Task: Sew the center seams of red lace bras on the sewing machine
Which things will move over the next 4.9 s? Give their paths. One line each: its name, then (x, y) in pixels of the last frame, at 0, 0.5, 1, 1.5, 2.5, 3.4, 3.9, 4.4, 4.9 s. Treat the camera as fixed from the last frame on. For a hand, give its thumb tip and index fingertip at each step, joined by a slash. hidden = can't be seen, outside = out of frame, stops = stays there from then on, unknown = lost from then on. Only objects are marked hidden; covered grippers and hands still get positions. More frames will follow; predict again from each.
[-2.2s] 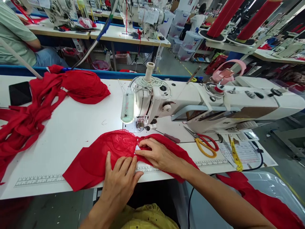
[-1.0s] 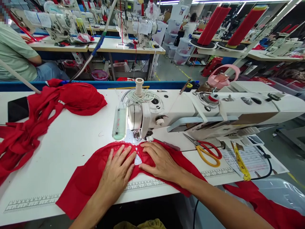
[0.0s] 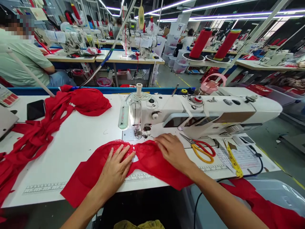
red lace bra: (133, 160) (131, 163) (126, 164) (125, 163) (129, 162) stops
left hand: (128, 161)/(135, 152) (127, 163)/(134, 152) (136, 181)/(135, 165) (129, 178)/(132, 165) (127, 174)/(130, 170) (129, 167)/(129, 149) (128, 166)/(129, 148) (128, 167)/(128, 148) (128, 167)/(131, 150)
right hand: (157, 143)/(153, 142) (170, 137)/(163, 133) (133, 147)/(136, 150) (139, 147)/(134, 146) (135, 168)/(129, 163) (137, 172)/(134, 148) stops

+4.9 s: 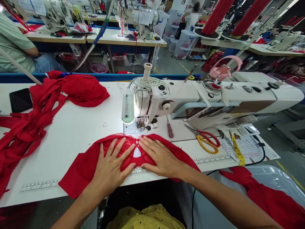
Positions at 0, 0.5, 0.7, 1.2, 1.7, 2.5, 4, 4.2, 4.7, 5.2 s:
red lace bra: (134, 158) (135, 158) (135, 158) (133, 160) (131, 165) (123, 175) (110, 181) (110, 181) (105, 182) (121, 177)
small white paper template: (137, 153) (137, 153) (137, 153) (137, 153) (137, 153) (138, 156) (125, 150) stops
left hand: (131, 161)/(134, 144) (131, 161)/(133, 146) (131, 161)/(131, 146) (129, 152)/(128, 141) (127, 146)/(130, 151) (125, 166)/(128, 162) (124, 168)/(128, 160) (119, 168)/(126, 161) (113, 168)/(121, 162) (115, 171)/(116, 158)

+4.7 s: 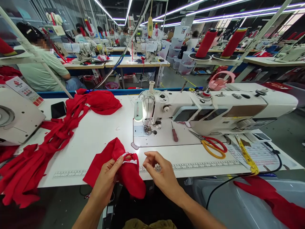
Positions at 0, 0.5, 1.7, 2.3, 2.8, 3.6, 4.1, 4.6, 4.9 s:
red lace bra: (120, 168) (132, 165) (145, 159) (145, 158) (145, 156) (146, 154) (146, 156) (142, 157) (142, 157)
left hand: (126, 155)/(131, 155) (128, 159)/(128, 151) (135, 163)/(141, 149) (143, 155)/(142, 141) (146, 155)/(145, 139) (144, 149)/(146, 140) (147, 141)/(144, 144) (144, 151)/(146, 152) (144, 152)/(147, 154)
right hand: (145, 163)/(143, 157) (156, 170)/(152, 176) (186, 148)/(178, 143) (151, 157)/(150, 145) (152, 158)/(151, 140) (154, 147)/(151, 139) (154, 138)/(148, 134) (152, 148)/(148, 148) (150, 152)/(150, 153)

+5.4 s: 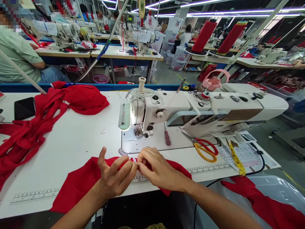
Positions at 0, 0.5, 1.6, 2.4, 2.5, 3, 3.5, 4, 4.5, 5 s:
red lace bra: (128, 172) (131, 164) (134, 162) stops
left hand: (132, 163)/(135, 167) (127, 148)/(126, 145) (130, 158)/(136, 146) (131, 157)/(134, 144) (131, 157)/(134, 144) (131, 158)/(137, 146) (132, 158)/(137, 147) (134, 163)/(133, 142) (133, 163)/(132, 140) (132, 163)/(133, 145)
right hand: (141, 163)/(143, 167) (149, 179)/(141, 172) (140, 156)/(139, 146) (140, 154)/(139, 141) (140, 154)/(139, 141) (141, 156)/(140, 141) (141, 157)/(139, 142) (141, 164)/(140, 143) stops

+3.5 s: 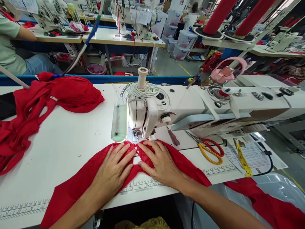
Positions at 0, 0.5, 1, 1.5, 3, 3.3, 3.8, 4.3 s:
left hand: (130, 163)/(136, 150) (133, 169)/(131, 145) (132, 169)/(130, 144) (131, 168)/(132, 148) (130, 168)/(132, 157) stops
right hand: (140, 161)/(138, 144) (141, 169)/(140, 146) stops

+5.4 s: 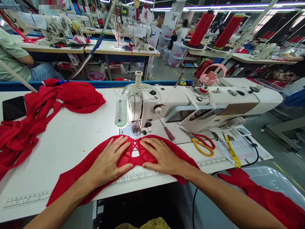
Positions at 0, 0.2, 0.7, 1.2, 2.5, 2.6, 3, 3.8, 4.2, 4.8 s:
red lace bra: (132, 160) (133, 159) (133, 158) (134, 158) (133, 159) (133, 160) (120, 168) (104, 192) (108, 190) (109, 194)
left hand: (131, 163)/(131, 142) (131, 163)/(131, 140) (131, 163)/(130, 139) (131, 163)/(130, 139) (132, 162)/(131, 140) (131, 160)/(129, 138) (124, 152)/(121, 153) (100, 157)/(106, 147) (122, 161)/(122, 166) (126, 169)/(127, 164)
right hand: (143, 165)/(139, 141) (144, 166)/(139, 141) (144, 165)/(140, 141) (144, 165)/(140, 141) (146, 161)/(142, 143) (148, 154)/(145, 140) (131, 184)/(128, 181) (126, 153)/(126, 161) (130, 155)/(128, 158) (132, 162)/(134, 169)

